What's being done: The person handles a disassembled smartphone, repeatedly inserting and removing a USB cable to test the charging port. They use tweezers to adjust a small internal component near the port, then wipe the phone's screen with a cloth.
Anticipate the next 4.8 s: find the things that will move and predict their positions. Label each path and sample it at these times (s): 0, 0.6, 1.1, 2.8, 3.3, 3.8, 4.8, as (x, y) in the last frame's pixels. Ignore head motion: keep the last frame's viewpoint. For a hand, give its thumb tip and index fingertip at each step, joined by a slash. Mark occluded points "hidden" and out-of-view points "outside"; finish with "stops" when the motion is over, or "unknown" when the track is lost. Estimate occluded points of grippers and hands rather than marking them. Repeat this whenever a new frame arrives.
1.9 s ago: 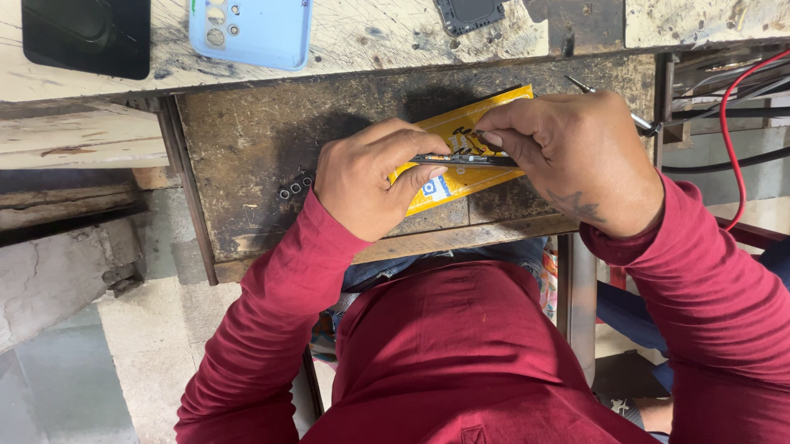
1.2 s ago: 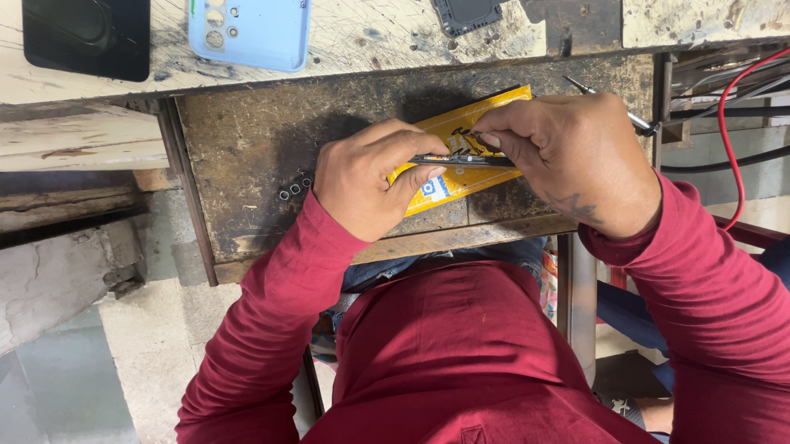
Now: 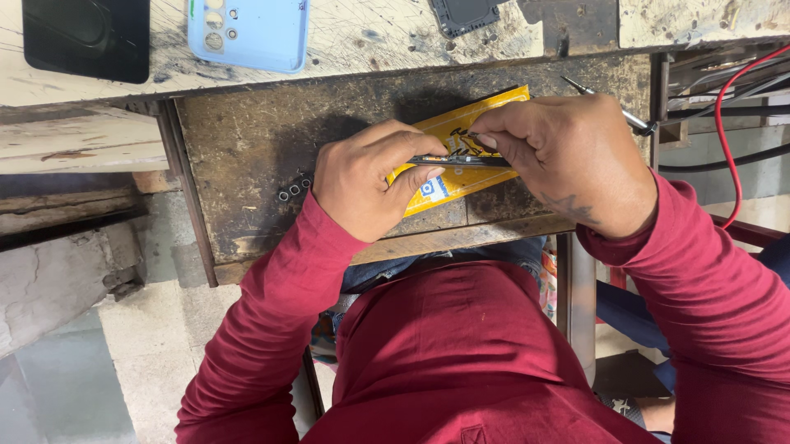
red USB cable: (722, 138) (722, 138) (722, 138) (722, 138) (722, 138) (722, 138) (741, 187)
right hand: (485, 139)/(485, 123) (491, 144)/(485, 126) (574, 215)/(585, 181) unknown

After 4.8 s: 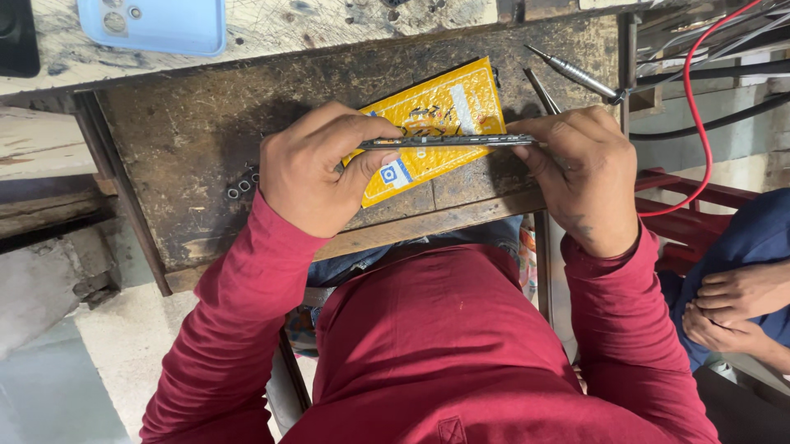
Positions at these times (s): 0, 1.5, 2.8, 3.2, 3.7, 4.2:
disassembled phone with Meetoo screen film: (434, 141) (439, 138) (439, 180) (401, 151) (394, 131) (391, 133)
red USB cable: (707, 150) (707, 152) (723, 147) stops
left hand: (394, 152)/(386, 132) (394, 149)/(382, 129) (457, 203)/(448, 174) (409, 157)/(397, 134) (394, 137)/(384, 125) (396, 142)/(384, 121)
right hand: (519, 148)/(520, 128) (531, 145)/(541, 137) (445, 201)/(447, 181) (630, 75)/(661, 10) outside unknown

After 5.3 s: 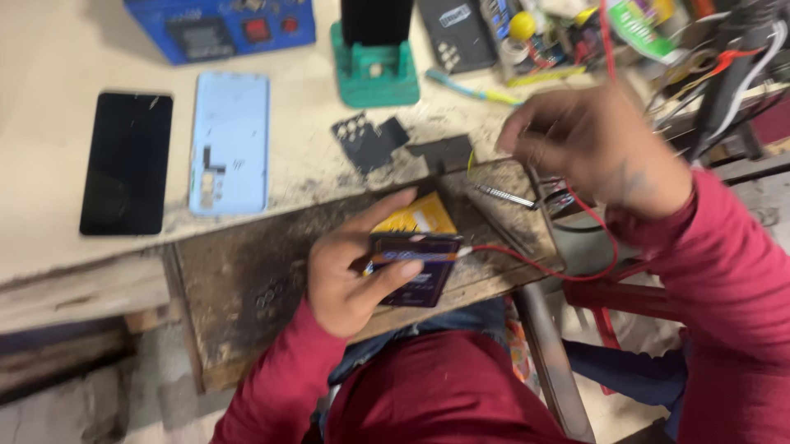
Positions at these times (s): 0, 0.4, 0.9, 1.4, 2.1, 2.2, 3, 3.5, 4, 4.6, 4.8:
disassembled phone with Meetoo screen film: (416, 268) (445, 306) (449, 305) (452, 309) (470, 308) (460, 304) (442, 268) (447, 290) (432, 288) (419, 264) (394, 273)
yellow rubber band: (473, 158) (465, 248) (469, 252) (505, 241) (457, 292) (465, 290) (499, 201) (451, 276) (411, 268) (380, 247) (371, 242)
left hand: (413, 264)/(413, 240) (444, 289)/(453, 266) (443, 293)/(452, 274) (445, 302)/(449, 280) (466, 306)/(454, 294) (458, 302)/(451, 284) (440, 256)/(429, 235) (440, 288)/(421, 283) (424, 289)/(422, 270) (385, 278)/(375, 252) (378, 263)/(373, 241)
right hand: (520, 141)/(517, 136) (478, 248)/(475, 235) (482, 250)/(478, 235) (526, 243)/(517, 248) (482, 336)/(452, 266) (499, 307)/(475, 263) (514, 273)/(468, 161) (467, 319)/(420, 237) (445, 296)/(415, 264) (406, 283)/(399, 243) (472, 251)/(450, 204)

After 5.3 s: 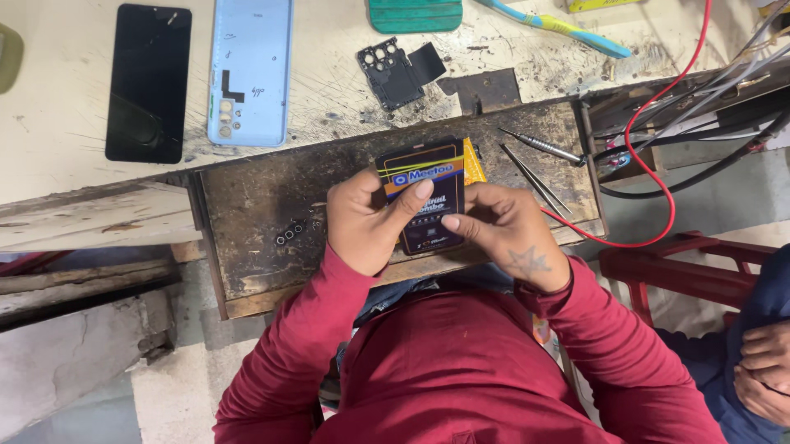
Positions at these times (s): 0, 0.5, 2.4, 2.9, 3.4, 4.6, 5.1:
disassembled phone with Meetoo screen film: (423, 197) (476, 132) (513, 128) stops
yellow rubber band: (420, 166) (479, 94) (519, 85) stops
glossy blue smartphone: hidden hidden hidden (429, 240) (403, 287) (373, 313) (374, 282)
yellow Meetoo packet: (472, 166) (426, 196) (400, 195) stops
left hand: (428, 186)/(425, 161) (407, 241)/(388, 171) unknown
right hand: (448, 224)/(443, 211) (489, 162)/(487, 152) (544, 196)/(568, 157) (464, 221)/(458, 189) (639, 52)/(625, 37) unknown

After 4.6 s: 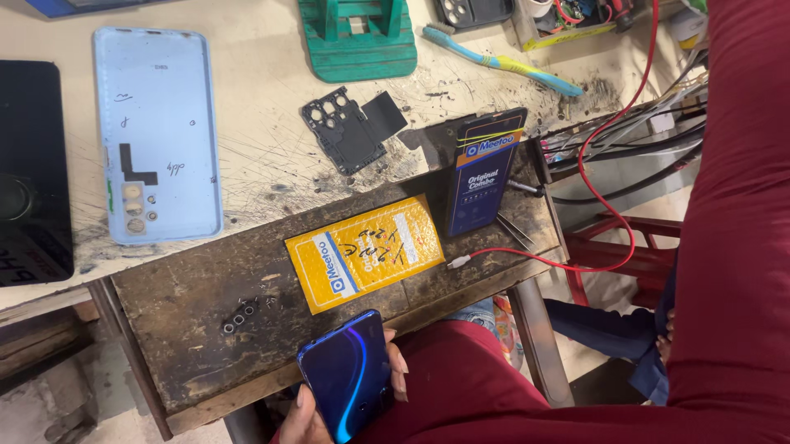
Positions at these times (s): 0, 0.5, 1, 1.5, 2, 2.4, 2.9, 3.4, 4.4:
glossy blue smartphone: (348, 376) (357, 369) (389, 380) (402, 387) (401, 392) (392, 392) (400, 397) (399, 379) (412, 382)
orange plastic sheet: hidden hidden (589, 281) (485, 366) (498, 287) (448, 344) (509, 400) outside (523, 327)
left hand: (300, 382)/(356, 345) (302, 375)/(391, 317) (337, 374)/(422, 322) (352, 363)/(431, 351) (356, 381)/(428, 332) (352, 398)/(417, 339) (347, 374)/(429, 339) (341, 365)/(368, 304) (351, 370)/(387, 325)

